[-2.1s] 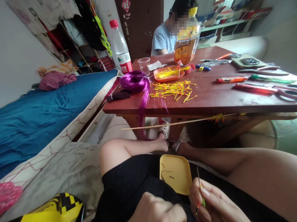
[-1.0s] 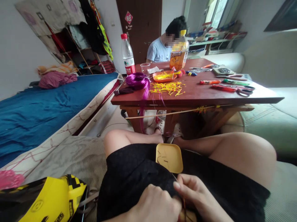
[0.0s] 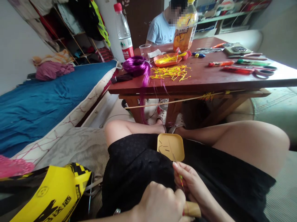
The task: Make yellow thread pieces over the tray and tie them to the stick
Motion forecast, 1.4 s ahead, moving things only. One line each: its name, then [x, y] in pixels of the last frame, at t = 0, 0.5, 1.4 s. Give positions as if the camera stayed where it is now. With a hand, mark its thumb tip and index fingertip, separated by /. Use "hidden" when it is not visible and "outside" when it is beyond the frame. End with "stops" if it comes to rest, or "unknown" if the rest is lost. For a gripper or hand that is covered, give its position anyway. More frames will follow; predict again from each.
tan spool of red thread: [190, 209] [189, 209] [150, 136]
left hand: outside/[174, 203] outside/[173, 203] [151, 139]/[149, 137]

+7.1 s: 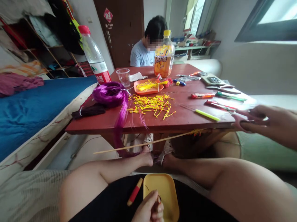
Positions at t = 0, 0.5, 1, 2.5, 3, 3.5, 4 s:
red lighter: [220, 105] [201, 146] [175, 201] [166, 211] stops
left hand: [158, 190]/[157, 202] [157, 193]/[156, 206] [154, 196]/[154, 210] [159, 199]/[155, 209] stops

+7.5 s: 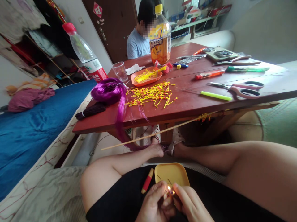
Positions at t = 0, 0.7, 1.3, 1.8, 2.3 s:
red lighter: [176, 197] [176, 197] [181, 187] [232, 86] [210, 87]
small yellow thread piece: [167, 187] [166, 188] [164, 189] [165, 181] [166, 175]
left hand: [165, 185]/[164, 195] [165, 185]/[162, 196] [162, 181]/[164, 193] [163, 183]/[168, 190] [160, 184]/[167, 192]
right hand: [176, 199]/[167, 196] [176, 202]/[169, 192] [178, 180]/[180, 200] [230, 93]/[224, 88] [180, 169]/[179, 168]

